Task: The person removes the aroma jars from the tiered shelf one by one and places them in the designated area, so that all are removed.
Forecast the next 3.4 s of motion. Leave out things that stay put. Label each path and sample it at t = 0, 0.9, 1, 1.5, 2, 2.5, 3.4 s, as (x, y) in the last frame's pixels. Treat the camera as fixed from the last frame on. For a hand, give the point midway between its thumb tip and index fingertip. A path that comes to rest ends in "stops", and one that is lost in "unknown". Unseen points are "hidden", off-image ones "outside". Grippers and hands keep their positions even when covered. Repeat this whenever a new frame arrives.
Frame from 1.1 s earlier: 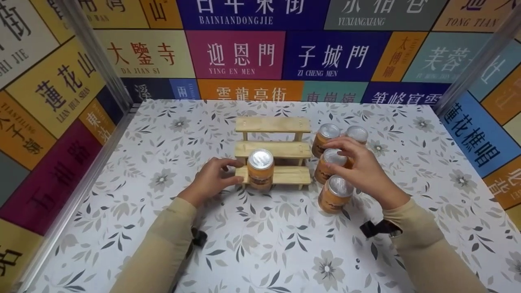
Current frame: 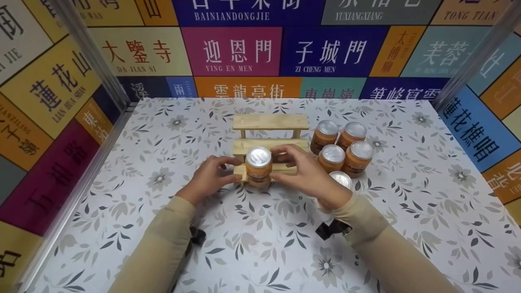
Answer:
orange can with silver lid: (259, 167) (259, 167) (261, 167) (278, 167) (307, 160) (338, 153) (367, 166)
right hand: (276, 160) (264, 158) (266, 158) (283, 160) (313, 150) (345, 143) (374, 156)

